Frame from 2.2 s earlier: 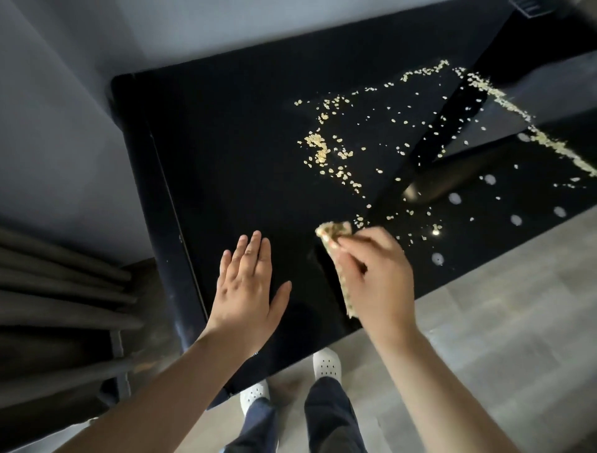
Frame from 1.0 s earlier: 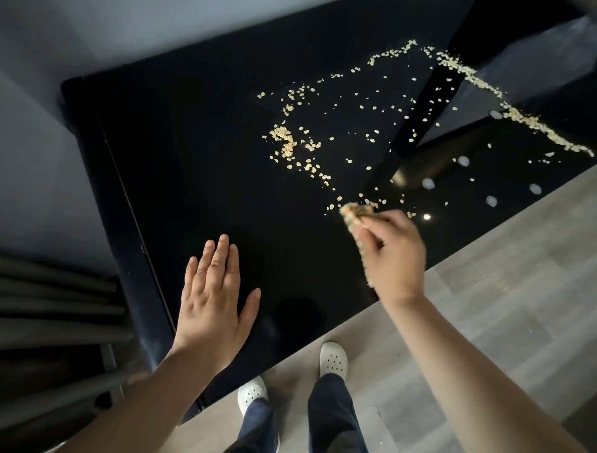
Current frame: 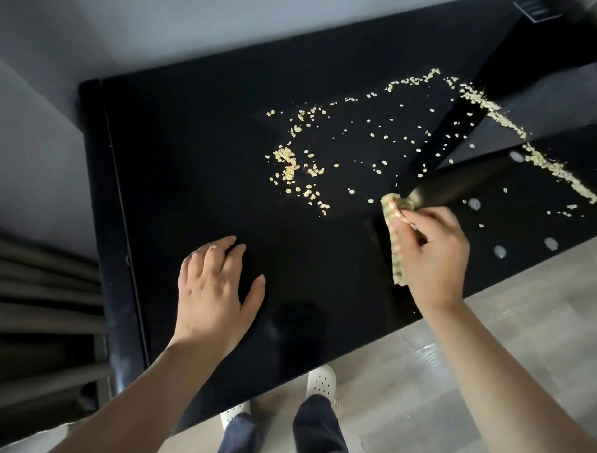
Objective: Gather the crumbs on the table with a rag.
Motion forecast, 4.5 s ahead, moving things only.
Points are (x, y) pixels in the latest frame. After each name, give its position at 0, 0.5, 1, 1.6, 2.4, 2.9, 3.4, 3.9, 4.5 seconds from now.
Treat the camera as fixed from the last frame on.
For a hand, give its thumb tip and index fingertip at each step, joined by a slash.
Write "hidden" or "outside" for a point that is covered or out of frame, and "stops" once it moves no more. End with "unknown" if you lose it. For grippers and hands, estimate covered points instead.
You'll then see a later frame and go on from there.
checkered rag: (395, 229) (329, 206) (297, 199) (376, 197) (340, 176) (232, 171) (337, 188) (267, 152) (239, 142)
oat flake crumbs: (401, 149) (401, 149) (401, 149) (404, 144) (392, 135) (367, 137) (378, 129) (384, 135) (384, 135)
left hand: (258, 277)/(237, 254) (269, 262)/(244, 237) (266, 255)/(245, 235) (238, 213)/(224, 195) (230, 220)/(222, 196) (202, 210)/(195, 187) (225, 195)/(217, 174) (230, 193)/(216, 171) (201, 168)/(189, 149)
right hand: (401, 222)/(401, 213) (335, 208)/(331, 206) (302, 192)/(299, 190) (384, 190)/(385, 184) (345, 167)/(348, 165) (238, 180)/(238, 178) (343, 176)/(346, 172) (270, 145)/(273, 147) (242, 129)/(243, 136)

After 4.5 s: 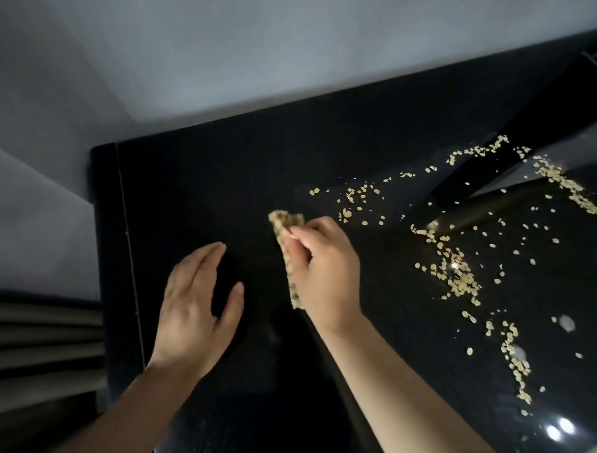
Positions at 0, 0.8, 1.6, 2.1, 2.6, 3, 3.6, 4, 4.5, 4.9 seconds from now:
checkered rag: (285, 245) (316, 219) (402, 224) (352, 181) (427, 208) (393, 178) (392, 253) (460, 266) (474, 263) (396, 282)
oat flake crumbs: (466, 243) (468, 237) (503, 229) (492, 235) (543, 213) (522, 215) (522, 215) (556, 240) (558, 244) (562, 274)
left hand: (239, 282)/(222, 247) (268, 262)/(247, 236) (277, 261)/(246, 235) (289, 250)/(264, 220) (336, 263)/(314, 230) (335, 263)/(316, 229) (335, 261)/(314, 229) (348, 294)/(335, 253) (371, 312)/(359, 269) (347, 327)/(331, 277)
right hand: (290, 232)/(288, 234) (323, 202)/(320, 201) (415, 209)/(415, 201) (360, 171)/(361, 172) (441, 190)/(441, 185) (403, 165)/(403, 164) (405, 266)/(401, 256) (473, 276)/(471, 268) (482, 278)/(485, 269) (402, 299)/(401, 288)

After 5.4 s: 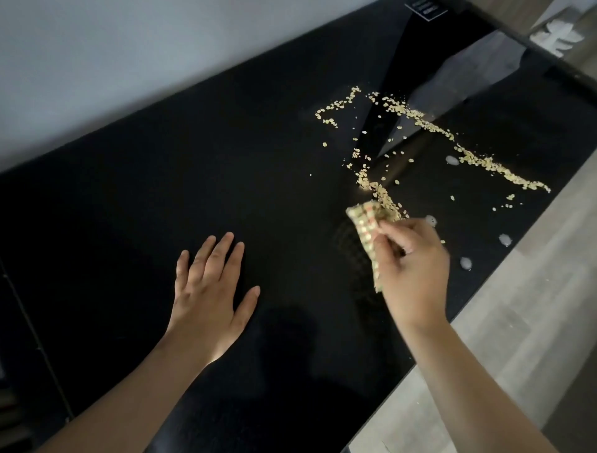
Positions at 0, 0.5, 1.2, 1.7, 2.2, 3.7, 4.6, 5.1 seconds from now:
checkered rag: (368, 229) (382, 234) (366, 297) (406, 248) (406, 238) (385, 204) (383, 178) (332, 151)
oat flake crumbs: (401, 168) (406, 175) (423, 189) (429, 185) (417, 181) (423, 165) (431, 146) (430, 158)
left hand: (255, 286)/(236, 247) (293, 296)/(275, 256) (314, 305)/(295, 264) (308, 294)/(294, 263) (298, 286)/(278, 254) (302, 271)/(281, 251) (300, 228)/(273, 203) (283, 221)/(258, 197)
right hand: (380, 235)/(379, 223) (392, 251)/(392, 243) (381, 317)/(379, 304) (416, 260)/(417, 246) (412, 257)/(411, 248) (390, 215)/(390, 209) (388, 177)/(389, 168) (335, 160)/(334, 156)

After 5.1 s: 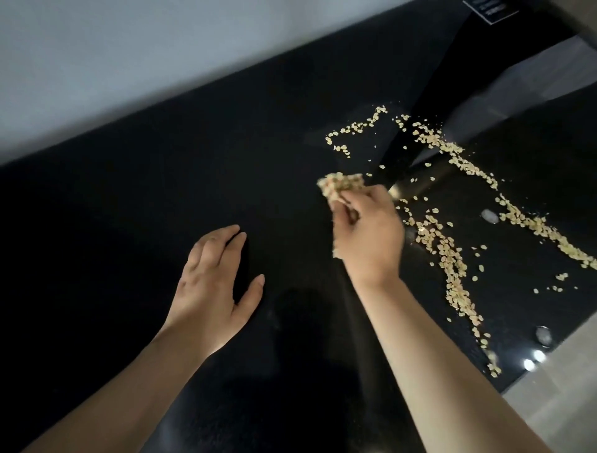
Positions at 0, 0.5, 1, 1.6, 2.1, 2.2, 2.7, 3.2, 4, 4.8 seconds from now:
checkered rag: (336, 191) (313, 168) (400, 205) (306, 124) (365, 145) (331, 119) (396, 152) (398, 85) (436, 161) (403, 135)
oat flake crumbs: (457, 229) (457, 229) (477, 198) (444, 191) (463, 190) (460, 187) (482, 167) (446, 217) (447, 229) (441, 241)
left hand: (261, 274)/(240, 237) (265, 264)/(241, 234) (271, 240)/(251, 219) (247, 206)/(231, 185) (269, 202)/(251, 183) (270, 200)/(251, 181) (283, 186)/(264, 169) (333, 166)/(311, 150) (341, 156)/(317, 139) (339, 156)/(317, 138)
right hand: (338, 203)/(339, 197) (316, 172)/(318, 165) (404, 207)/(411, 196) (308, 127)/(313, 125) (374, 142)/(381, 132) (343, 109)/(348, 103) (405, 146)/(411, 135) (405, 67)/(403, 58) (437, 150)/(429, 146) (407, 130)/(406, 127)

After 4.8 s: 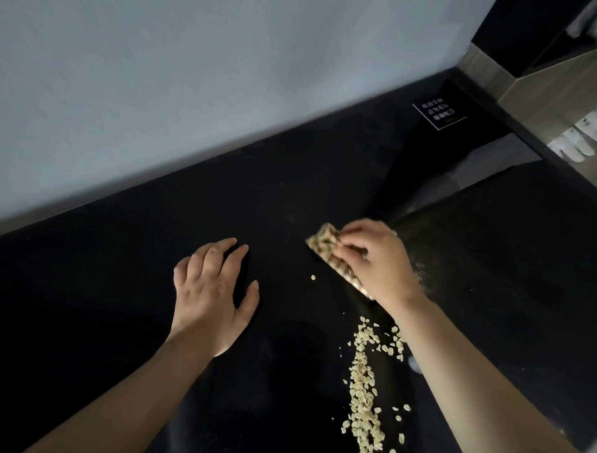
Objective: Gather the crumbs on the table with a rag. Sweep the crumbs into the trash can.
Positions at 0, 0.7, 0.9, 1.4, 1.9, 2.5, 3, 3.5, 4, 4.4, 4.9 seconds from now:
checkered rag: (332, 254) (298, 246) (314, 305) (350, 269) (388, 386) (297, 252) (337, 391) outside outside outside outside
oat flake crumbs: (366, 378) (366, 378) (377, 385) (379, 389) (372, 430) (391, 419) stops
left hand: (253, 282)/(240, 253) (252, 282)/(238, 251) (252, 283)/(238, 252) (253, 283)/(239, 253) (269, 337)/(261, 298) (224, 375)/(217, 333) (225, 418)/(224, 363) outside outside outside outside
right hand: (335, 249)/(335, 244) (303, 244)/(301, 238) (319, 302)/(318, 301) (352, 247)/(348, 244) (387, 359)/(379, 353) (306, 251)/(306, 245) (350, 374)/(339, 361) outside outside outside outside

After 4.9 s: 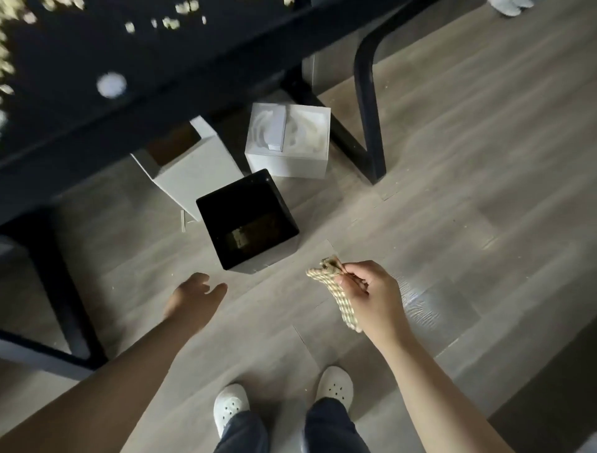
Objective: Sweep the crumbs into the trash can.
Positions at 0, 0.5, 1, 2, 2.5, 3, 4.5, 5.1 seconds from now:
checkered rag: (337, 290) (307, 281) (306, 302) hidden hidden outside (248, 12) outside
black square trash can: (248, 222) (249, 220) (248, 248) outside (305, 395) (289, 228) (289, 184) (303, 164)
oat flake crumbs: (19, 19) (19, 19) (19, 19) (19, 19) (19, 19) (19, 19) outside outside
left hand: (223, 282)/(209, 275) (231, 240)/(220, 245) (207, 272)/(210, 263) unknown
right hand: (341, 275)/(340, 268) (311, 272)/(307, 269) (311, 292)/(307, 287) unknown

